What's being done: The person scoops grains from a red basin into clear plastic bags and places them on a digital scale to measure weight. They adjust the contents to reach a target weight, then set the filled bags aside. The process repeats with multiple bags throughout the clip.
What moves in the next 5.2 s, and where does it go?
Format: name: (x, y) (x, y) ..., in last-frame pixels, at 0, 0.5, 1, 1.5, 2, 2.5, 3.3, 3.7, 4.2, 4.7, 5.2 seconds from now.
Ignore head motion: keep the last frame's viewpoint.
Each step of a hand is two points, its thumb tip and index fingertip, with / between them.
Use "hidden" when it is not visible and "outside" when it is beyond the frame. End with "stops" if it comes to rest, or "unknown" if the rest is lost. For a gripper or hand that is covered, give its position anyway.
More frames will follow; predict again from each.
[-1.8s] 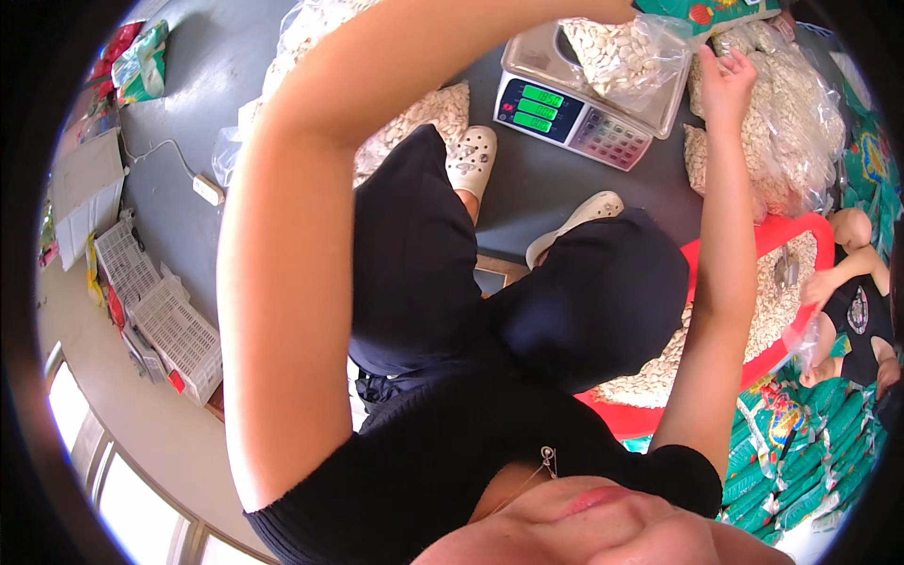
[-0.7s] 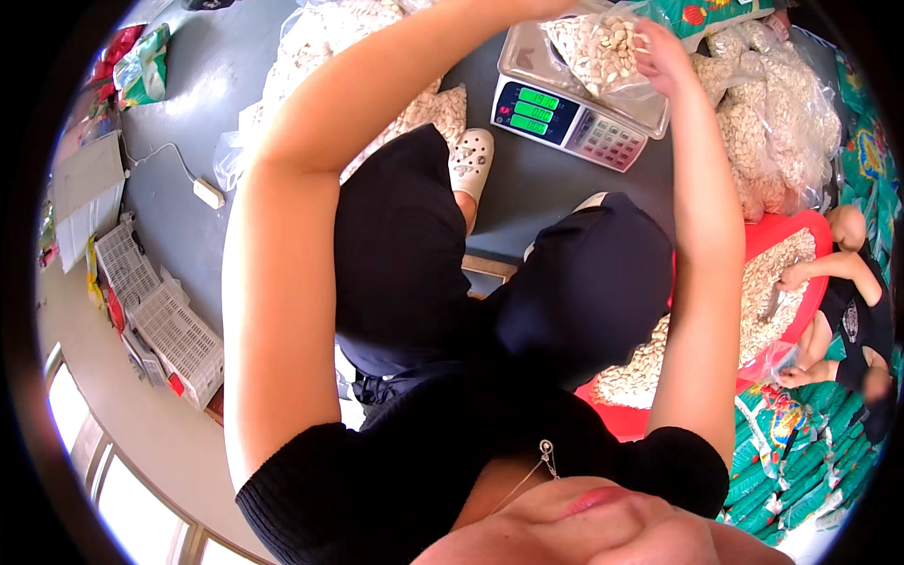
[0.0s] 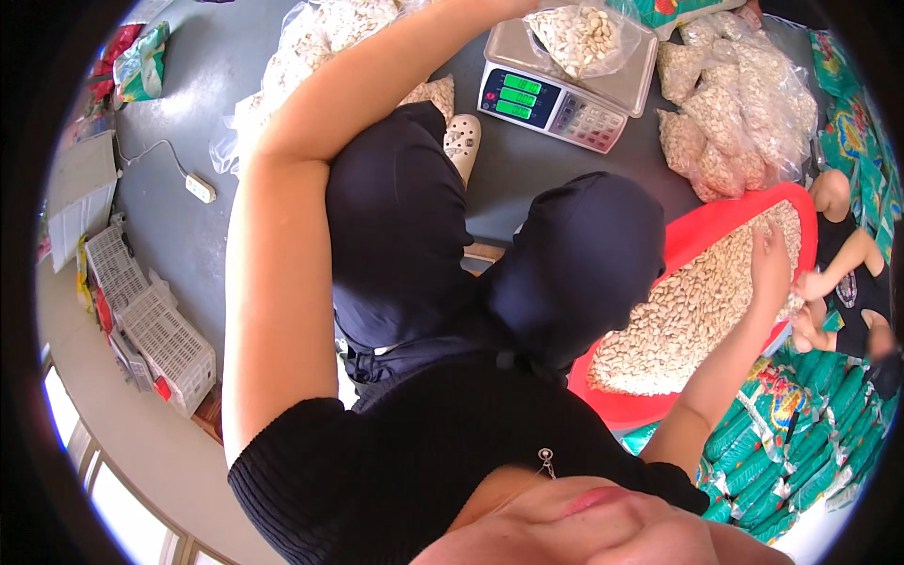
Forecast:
clear plastic bag of seeds: (579, 38) (579, 38) (579, 38) (579, 38) (579, 38) (579, 38) (612, 43) (593, 46) (502, 5) (245, 154) (262, 183)
clear plastic bag of seeds: hidden hidden hidden hidden hidden hidden (742, 141) (738, 138) (630, 39) (582, 40) (582, 40)
left hand: outside (505, 14)/(516, 5) (516, 18)/(524, 17) (509, 21)/(522, 19) (509, 14)/(519, 13) (525, 16)/(537, 14) (629, 55)/(580, 25) (632, 54)/(596, 37) outside (213, 145)/(205, 161) (251, 205)/(243, 210)
right hand: (756, 229)/(767, 218) (584, 24)/(586, 30) (660, 22)/(650, 12) (643, 18)/(636, 4) (716, 93)/(712, 64) (752, 288)/(747, 276) (762, 150)/(789, 174) (772, 149)/(773, 149) (685, 52)/(683, 49) (651, 59)/(656, 55) (688, 100)/(684, 94)

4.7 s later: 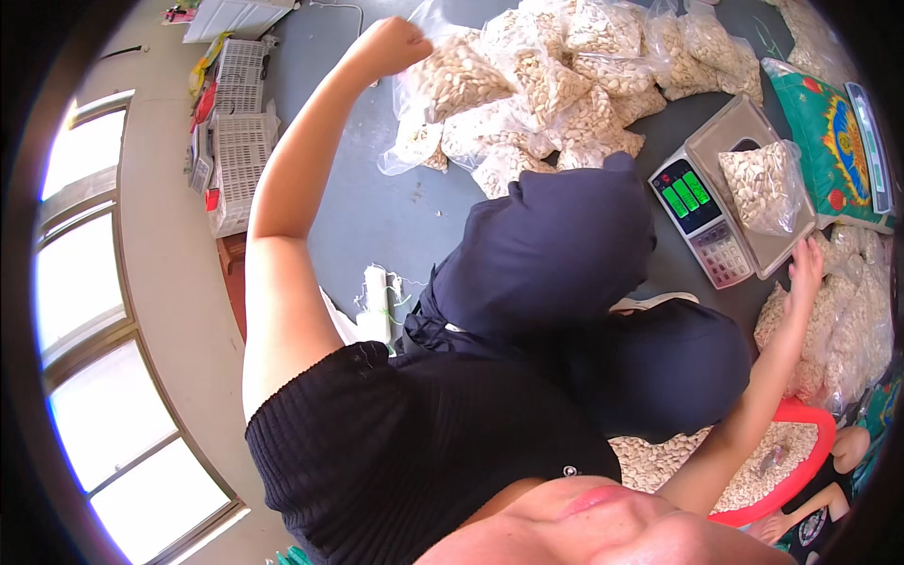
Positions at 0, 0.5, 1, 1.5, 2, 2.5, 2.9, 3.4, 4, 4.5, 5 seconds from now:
clear plastic bag of seeds: (452, 73) (435, 104) (479, 119) hidden hidden hidden hidden hidden hidden hidden hidden
left hand: (425, 44)/(407, 51) (411, 115)/(401, 113) (648, 62)/(638, 52) (785, 174)/(786, 171) (774, 158)/(770, 156) (763, 152)/(759, 148) (790, 141)/(793, 145) (761, 149)/(762, 151) (772, 158)/(774, 157) (752, 131)/(754, 129) (759, 142)/(758, 140)
right hand: (802, 241)/(807, 238) (806, 295)/(806, 287) (807, 295)/(808, 287) (799, 195)/(811, 192) (815, 218)/(819, 207) (757, 171)/(762, 170) (796, 185)/(790, 179) (838, 252)/(833, 252) (760, 471)/(761, 472) (785, 177)/(785, 177) (797, 187)/(794, 190)

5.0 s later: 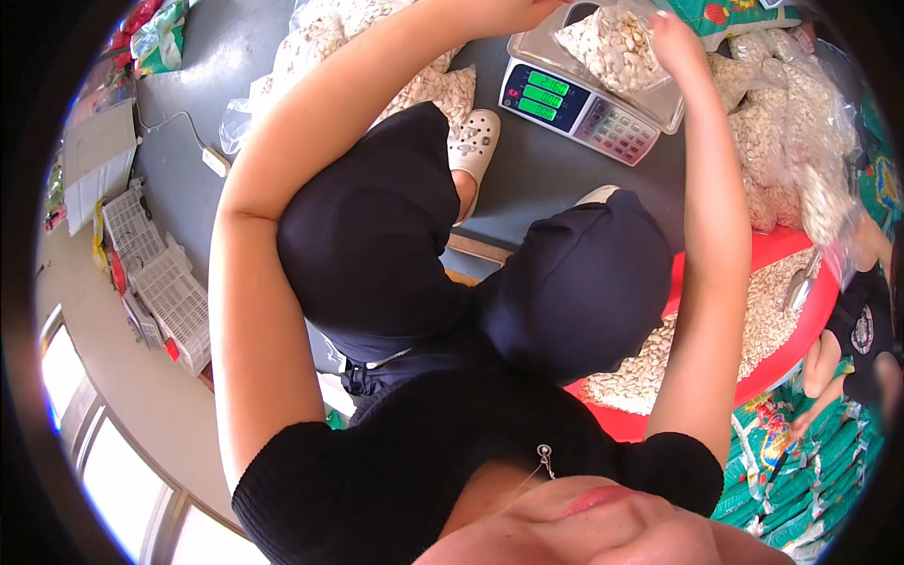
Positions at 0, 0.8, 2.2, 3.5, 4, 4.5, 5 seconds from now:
clear plastic bag of seeds: (612, 47) (612, 47) (612, 47) (630, 58) (641, 66) (606, 49) (354, 46)
clear plastic bag of seeds: hidden (805, 180) (805, 180) (805, 180) (806, 174) (778, 159) (722, 105)
left hand: outside (568, 4)/(571, 3) (556, 2)/(560, 0) (616, 21)/(620, 13) (656, 44)/(655, 43) (603, 28)/(604, 27) (280, 43)/(289, 39)
right hand: (653, 17)/(653, 22) (790, 356)/(784, 357) (721, 70)/(719, 56) (781, 345)/(790, 349) (794, 199)/(814, 205) (804, 190)/(802, 188) (789, 140)/(785, 129)

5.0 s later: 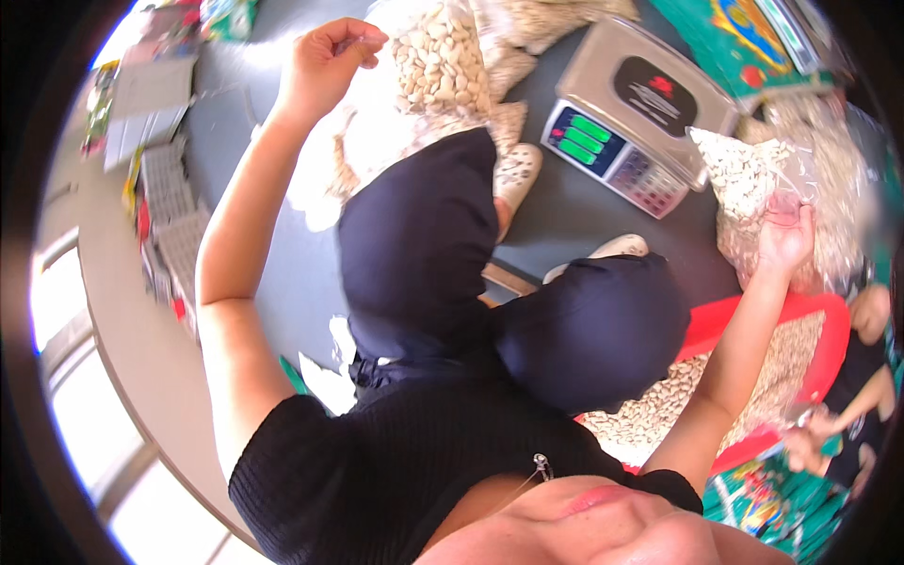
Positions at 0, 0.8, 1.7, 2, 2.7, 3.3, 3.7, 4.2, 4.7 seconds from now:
clear plastic bag of seeds: (435, 59) (336, 143) hidden hidden hidden hidden hidden hidden hidden
clear plastic bag of seeds: (749, 171) (671, 107) (669, 139) (674, 130) (671, 114) (667, 109) (654, 108) stops
left hand: (373, 38)/(380, 37) (330, 128)/(329, 122) (696, 116)/(705, 114) (692, 109)/(704, 110) (649, 73)/(647, 72) (647, 54)/(653, 50) (642, 34)/(650, 32) (646, 49)/(652, 45) (610, 54)/(617, 49)
right hand: (807, 208)/(805, 198) (708, 136)/(719, 141) (709, 123)/(725, 124) (725, 136)/(732, 135) (663, 93)/(672, 92) (685, 76)/(687, 80) (835, 338)/(827, 325) (774, 249)/(779, 236) (655, 83)/(669, 79)

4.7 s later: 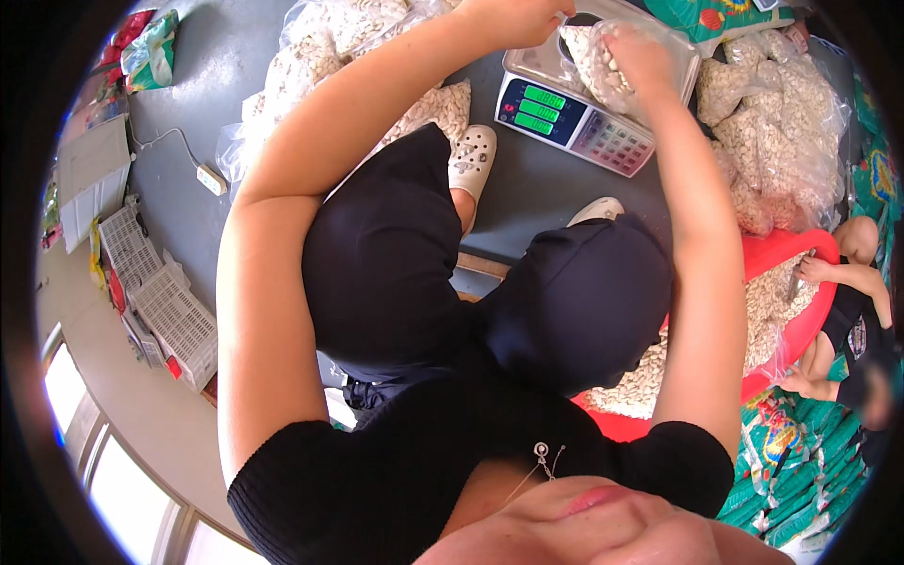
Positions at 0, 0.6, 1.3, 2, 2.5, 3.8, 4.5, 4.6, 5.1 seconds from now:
clear plastic bag of seeds: (600, 64) (600, 64) (600, 64) (600, 64) (600, 64) (637, 52) outside outside (352, 34)
clear plastic bag of seeds: hidden hidden hidden hidden (812, 165) (782, 152) (669, 47) (609, 37) (594, 37)
left hand: (554, 17)/(560, 10) (564, 14)/(560, 3) (585, 28)/(585, 18) (578, 9)/(580, 4) (576, 11)/(579, 7) (665, 103)/(636, 70) outside outside (341, 60)/(315, 68)
right hand: (604, 37)/(619, 30) (722, 89)/(701, 77) (788, 260)/(781, 239) (796, 144)/(770, 153) (749, 51)/(719, 50) (814, 154)/(808, 156) (719, 61)/(727, 53) (641, 53)/(645, 55) (673, 57)/(663, 69)

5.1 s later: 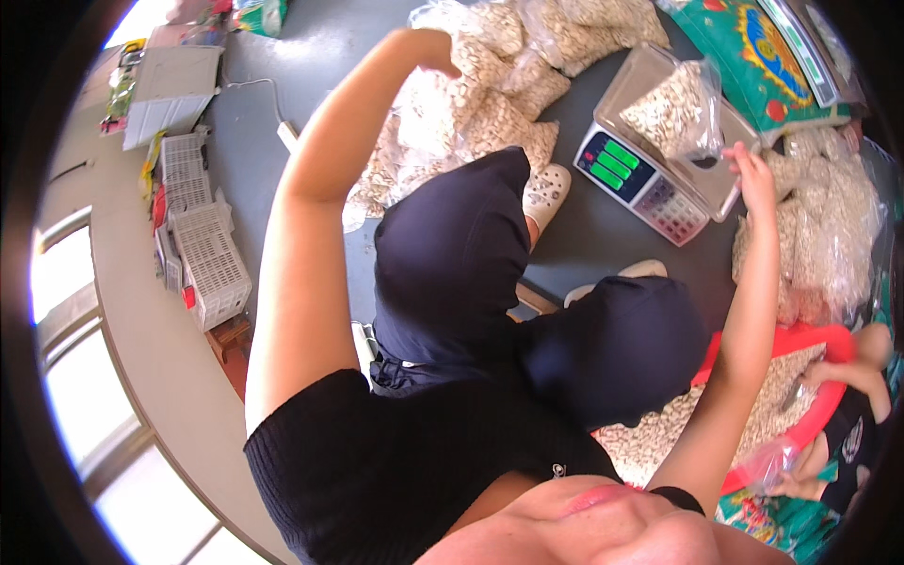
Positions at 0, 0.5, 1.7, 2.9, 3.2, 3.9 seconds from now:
clear plastic bag of seeds: (675, 110) (674, 114) (685, 128) stops
left hand: (459, 69)/(433, 68) (671, 55)/(667, 50) (661, 88)/(661, 88) (644, 15)/(663, 16) (401, 116)/(447, 106) (430, 431)/(442, 421)
right hand: (737, 141)/(727, 151) (730, 87)/(745, 87) (755, 148)/(748, 132) (769, 142)/(761, 142) (802, 442)/(812, 430) (512, 443)/(515, 438)

